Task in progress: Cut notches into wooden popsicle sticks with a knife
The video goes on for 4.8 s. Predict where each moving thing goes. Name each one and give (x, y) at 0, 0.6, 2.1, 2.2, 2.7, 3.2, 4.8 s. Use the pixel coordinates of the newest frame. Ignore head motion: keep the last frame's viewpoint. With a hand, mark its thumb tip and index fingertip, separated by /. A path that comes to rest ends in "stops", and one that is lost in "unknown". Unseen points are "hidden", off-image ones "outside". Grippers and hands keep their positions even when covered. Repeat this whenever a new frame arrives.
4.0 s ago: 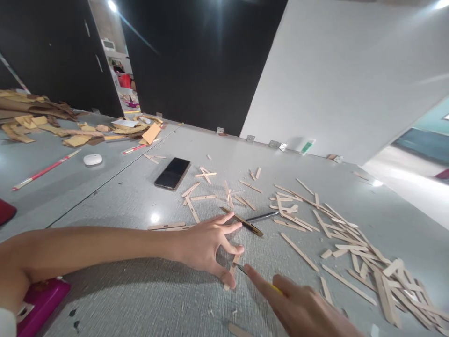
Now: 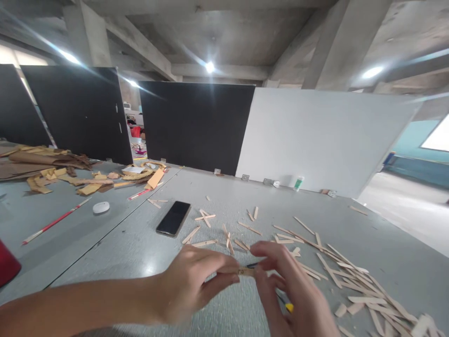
yellow utility knife: (288, 305) (288, 305) (288, 305) (288, 305) (300, 320) (325, 288) hidden
wooden popsicle stick: (244, 271) (238, 298) (237, 294) (237, 297) (244, 306) (243, 316) (236, 319)
left hand: (236, 282)/(241, 277) (245, 307)/(234, 307) (242, 304)/(235, 303) (241, 303)/(235, 302) (243, 310)/(240, 309) (239, 319)/(241, 309) outside/(253, 318)
right hand: (263, 277)/(254, 263) (249, 303)/(239, 310) (246, 302)/(243, 313) (247, 299)/(242, 307) (306, 336)/(292, 306) (313, 285)/(321, 277) unknown

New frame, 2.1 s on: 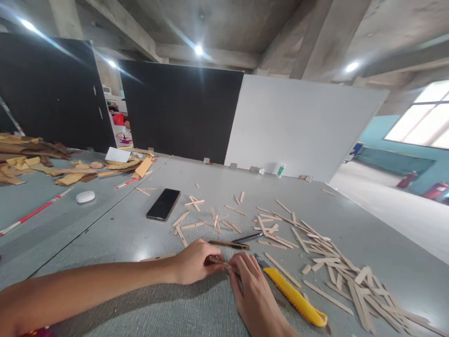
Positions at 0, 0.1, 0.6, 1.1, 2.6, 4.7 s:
yellow utility knife: (293, 294) (293, 294) (275, 278) (299, 250) hidden (271, 282)
wooden popsicle stick: (224, 265) (225, 267) (231, 274) (229, 282) (224, 285) (223, 288)
left hand: (229, 272)/(223, 273) (228, 271)/(223, 272) (229, 277)/(227, 277) (226, 284)/(228, 277) (224, 314)/(238, 282) (229, 313)/(235, 291)
right hand: (232, 270)/(229, 279) (233, 268)/(228, 275) (280, 291)/(271, 271) (286, 249)/(293, 243) unknown

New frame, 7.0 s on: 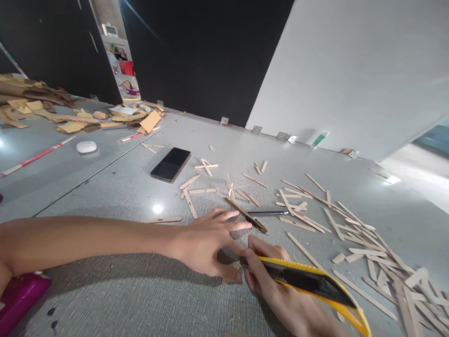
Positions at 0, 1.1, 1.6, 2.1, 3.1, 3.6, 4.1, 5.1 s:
yellow utility knife: hidden (281, 273) (279, 265) (318, 286) (312, 284) (321, 279) (310, 289) (308, 288)
wooden popsicle stick: (235, 267) (267, 211) (277, 211) (248, 268) (197, 246) (174, 236) stops
wooden popsicle stick: hidden hidden hidden hidden (234, 266) (242, 263) (245, 264) (246, 264)
left hand: (239, 285)/(250, 269) (254, 217)/(251, 221) (257, 223)/(258, 227) (239, 260)/(224, 270) (229, 245)/(228, 250) (245, 317)/(257, 275) (241, 310)/(261, 282) (241, 312)/(257, 280)

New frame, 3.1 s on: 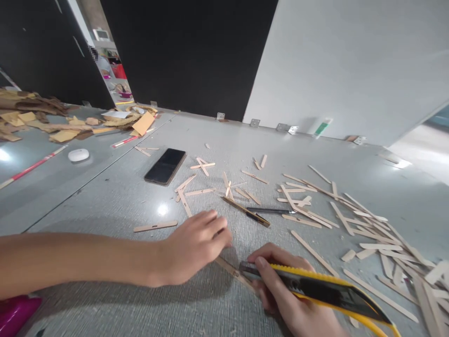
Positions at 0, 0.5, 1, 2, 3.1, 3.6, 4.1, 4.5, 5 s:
yellow utility knife: (319, 290) (329, 284) (316, 297) (314, 296) (319, 286) (323, 290) (323, 301) (314, 275) (317, 280)
wooden popsicle stick: (188, 256) (163, 246) stops
wooden popsicle stick: (233, 271) (242, 268) (245, 269) stops
left hand: (227, 249)/(227, 254) (245, 330)/(258, 280) (241, 322)/(262, 288) (241, 323)/(259, 286) outside/(270, 288) outside/(272, 291) outside/(266, 289) outside/(268, 289) outside/(269, 293)
right hand: (256, 258)/(253, 272) (282, 246)/(262, 252) (272, 255)/(258, 269) (269, 256)/(255, 271) (251, 250)/(266, 279) (252, 250)/(264, 277) (253, 273)/(254, 279) (257, 277)/(270, 285) (259, 286)/(267, 287)

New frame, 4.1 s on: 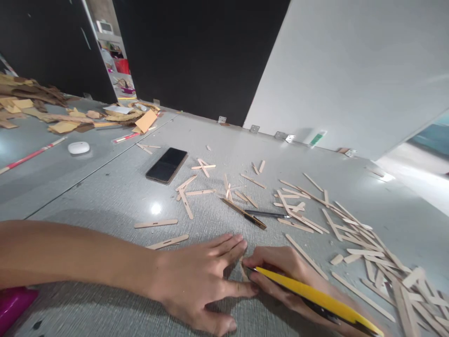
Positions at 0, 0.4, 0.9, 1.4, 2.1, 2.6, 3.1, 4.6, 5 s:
yellow utility knife: (314, 299) (306, 276) (308, 280) (284, 312) (316, 299) (337, 277) (319, 256) (274, 279) (249, 266)
left hand: (236, 334)/(262, 288) (235, 336)/(263, 288) (230, 335)/(264, 291) outside/(260, 295) (228, 334)/(262, 296) (232, 326)/(262, 295) (229, 321)/(265, 290) (222, 309)/(254, 292) (222, 309)/(256, 294)
right hand: (251, 272)/(250, 278) (254, 276)/(265, 284) (256, 284)/(262, 286) (261, 299)/(264, 312) (255, 274)/(266, 284) (266, 254)/(267, 259) (312, 218)/(303, 220) (269, 270)/(287, 283) (255, 300)/(261, 311)

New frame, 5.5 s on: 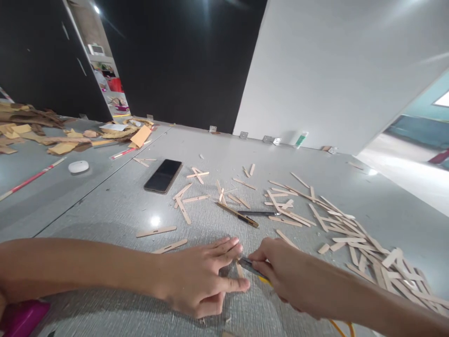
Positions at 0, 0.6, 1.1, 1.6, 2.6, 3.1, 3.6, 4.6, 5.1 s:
yellow utility knife: (261, 273) (261, 272) (261, 271) (270, 273) (244, 263) (245, 264) (246, 265) (244, 261) (264, 272)
right hand: (262, 272)/(265, 277) (280, 291)/(244, 267) (258, 281)/(257, 268) (274, 281)/(266, 278) (281, 284)/(253, 277) unknown

